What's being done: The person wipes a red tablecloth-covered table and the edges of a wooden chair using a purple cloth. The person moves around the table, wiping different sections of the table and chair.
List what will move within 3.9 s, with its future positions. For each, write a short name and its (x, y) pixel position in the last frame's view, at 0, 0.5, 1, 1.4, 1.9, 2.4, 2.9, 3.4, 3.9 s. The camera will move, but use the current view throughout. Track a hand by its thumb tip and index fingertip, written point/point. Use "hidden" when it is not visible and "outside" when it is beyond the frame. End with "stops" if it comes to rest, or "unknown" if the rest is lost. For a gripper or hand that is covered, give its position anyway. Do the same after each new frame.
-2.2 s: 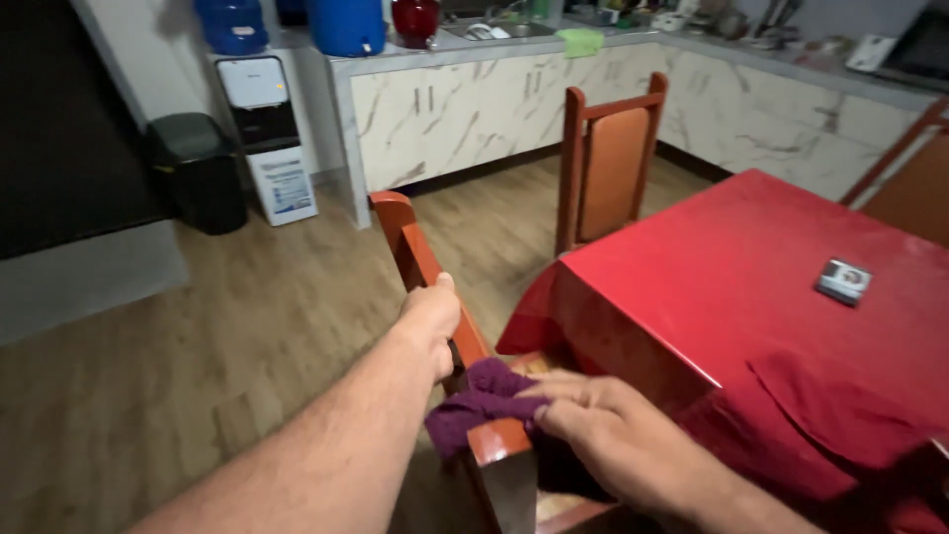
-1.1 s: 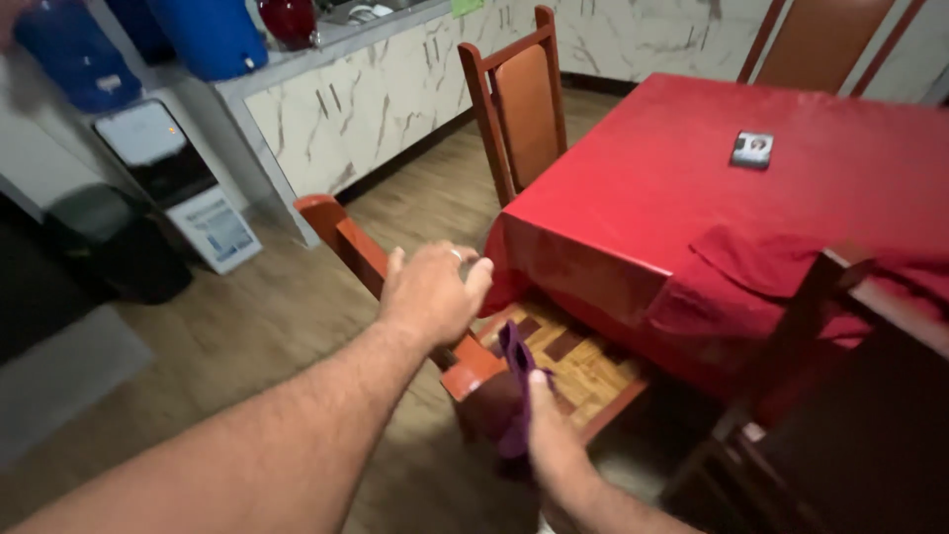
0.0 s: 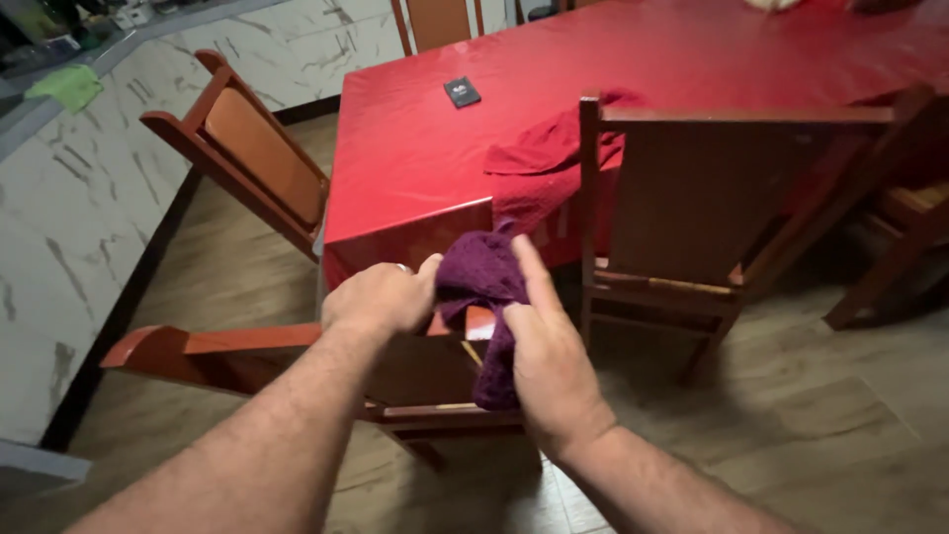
purple cloth: (486, 294) (530, 370) (498, 285) (497, 305) (499, 317) (488, 291) (507, 337) (518, 325) (501, 306)
right hand: (520, 313)/(520, 257) (510, 361)/(501, 372) (531, 317)/(505, 320) (522, 317)/(494, 334) (513, 315)/(481, 351) (532, 277)/(503, 292) (508, 326)/(494, 349) (525, 319)/(497, 338) (519, 297)/(485, 320)

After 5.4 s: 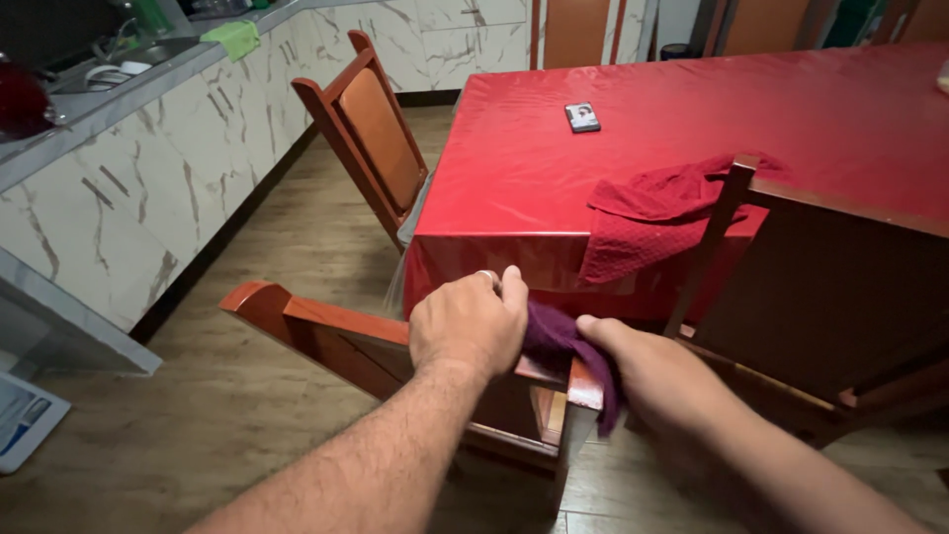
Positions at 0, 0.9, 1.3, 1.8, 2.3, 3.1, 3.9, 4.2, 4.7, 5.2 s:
purple cloth: (569, 347) (560, 346) (551, 336) (565, 344) (486, 363) (514, 367) (385, 271) (339, 282) (348, 284) (265, 330)
left hand: (514, 273)/(502, 304) (507, 263)/(496, 294) (505, 256)/(495, 295) (504, 257)/(494, 298) (488, 239)/(493, 274) (559, 358)/(531, 318) (339, 220)/(344, 231) (310, 252)/(303, 245) (340, 289)/(323, 267) (227, 275)/(253, 296)
right hand: (589, 328)/(561, 357) (591, 347)/(554, 342) (598, 341)/(563, 366) (591, 376)/(578, 346) (505, 384)/(508, 360) (587, 312)/(558, 296) (551, 327)/(576, 340) (549, 329)/(572, 339) (550, 332)/(576, 340) (523, 329)/(543, 330)

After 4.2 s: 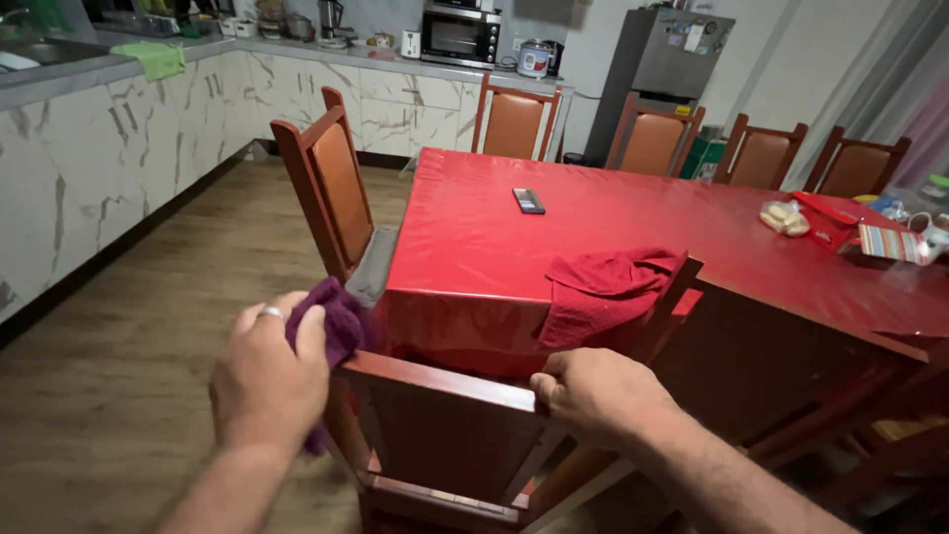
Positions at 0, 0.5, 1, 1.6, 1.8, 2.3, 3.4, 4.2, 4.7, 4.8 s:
purple cloth: (332, 329) (334, 333) (219, 381) (330, 453) (323, 453) (318, 386) (317, 474) (304, 416) (309, 417) (312, 370)
left hand: (310, 297)/(295, 290) (328, 337)/(307, 314) (188, 316)/(207, 343) (316, 370)/(347, 380) (328, 361)/(360, 372) (304, 343)/(337, 351) (342, 389)/(368, 402) (321, 345)/(351, 357) (313, 363)/(344, 374) (301, 339)/(332, 340)
right hand: (537, 381)/(550, 391) (537, 384)/(553, 392) (513, 381)/(523, 383) (473, 350)/(493, 391) (479, 342)/(504, 382) (481, 343)/(506, 389) stops

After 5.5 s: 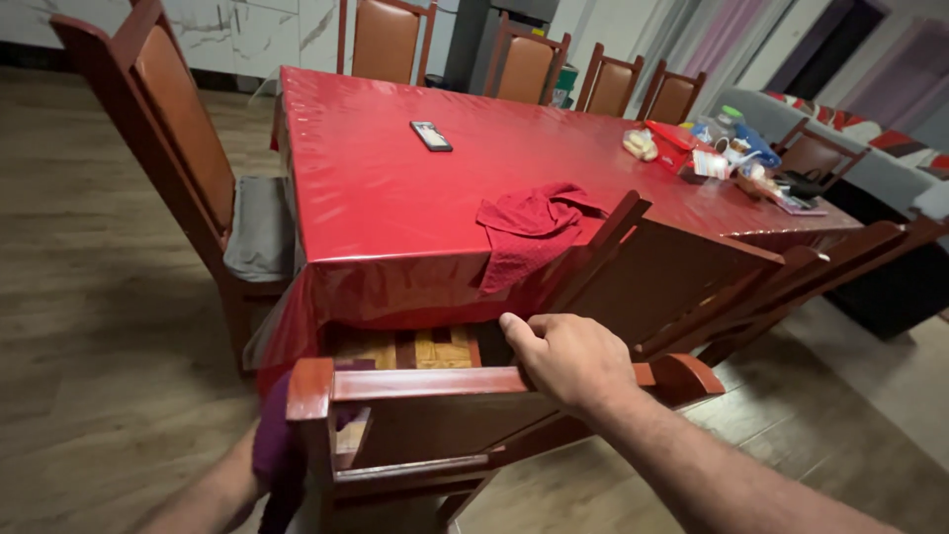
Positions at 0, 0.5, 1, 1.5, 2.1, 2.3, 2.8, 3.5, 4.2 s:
purple cloth: (282, 445) (355, 359) (297, 444) (211, 457) (313, 388) (312, 504) (302, 431) (333, 494) (311, 382)
left hand: (346, 391)/(355, 392) (303, 357)/(329, 334) (296, 385)/(333, 387) (196, 430)/(180, 442) (272, 351)/(316, 364) (302, 400)/(338, 402) (266, 344)/(320, 342) (301, 362)/(384, 371) (312, 387)/(313, 344)

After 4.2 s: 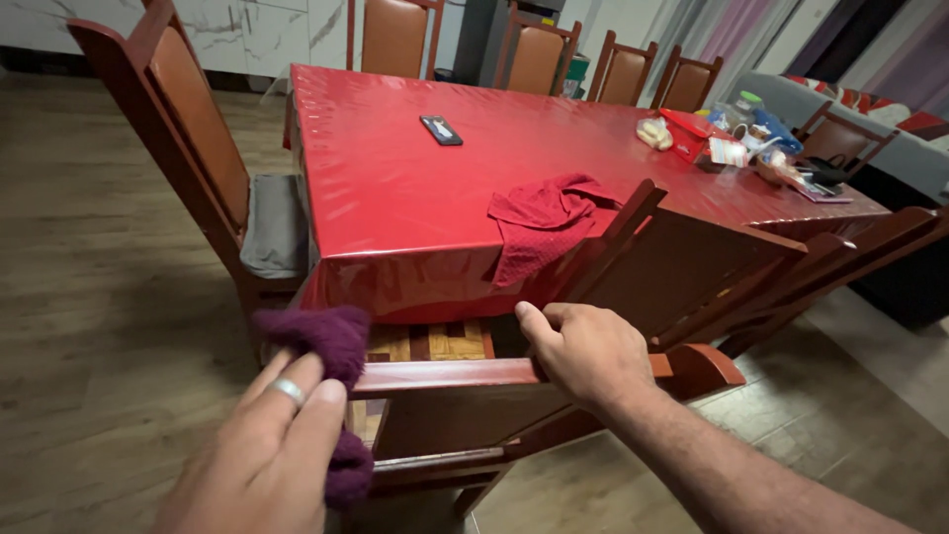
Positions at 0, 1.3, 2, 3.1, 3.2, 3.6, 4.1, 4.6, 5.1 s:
purple cloth: (326, 378) (393, 385) (346, 452) (315, 442) (297, 420) (312, 448) (313, 464) (303, 455) (307, 453)
left hand: (327, 383)/(327, 341) (354, 378)/(370, 353) (343, 407)/(365, 406) (323, 390)/(355, 374) (329, 381)/(344, 371) (318, 346)/(367, 363) (315, 378)/(348, 387) (316, 366)/(351, 365) (312, 353)/(348, 362)

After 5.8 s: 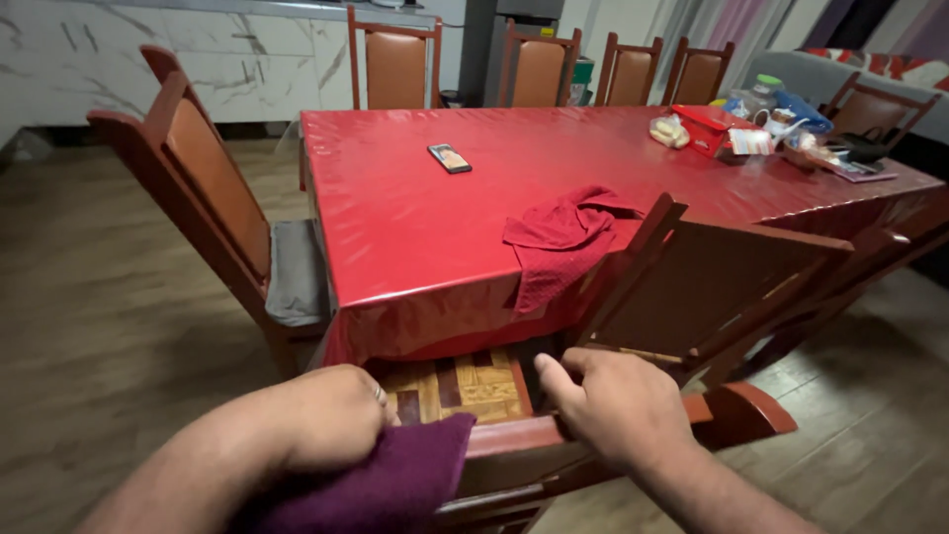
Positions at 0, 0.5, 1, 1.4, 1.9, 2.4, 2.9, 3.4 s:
purple cloth: (378, 478) (374, 463) (287, 365) (382, 281) (434, 311) (455, 265) (464, 255) (477, 266)
left hand: (376, 429)/(387, 447) (378, 404)/(387, 414) (287, 294)/(312, 298) (286, 252)/(308, 264) (387, 215)/(394, 227) (448, 203)/(437, 220) (477, 208)/(447, 200) (473, 212)/(447, 198)
right hand: (547, 364)/(568, 392) (421, 384)/(437, 378) (255, 348)/(262, 310) (381, 251)/(402, 242) (426, 337)/(443, 302) (448, 262)/(470, 268) (462, 263)/(483, 246) (452, 279)/(469, 264)

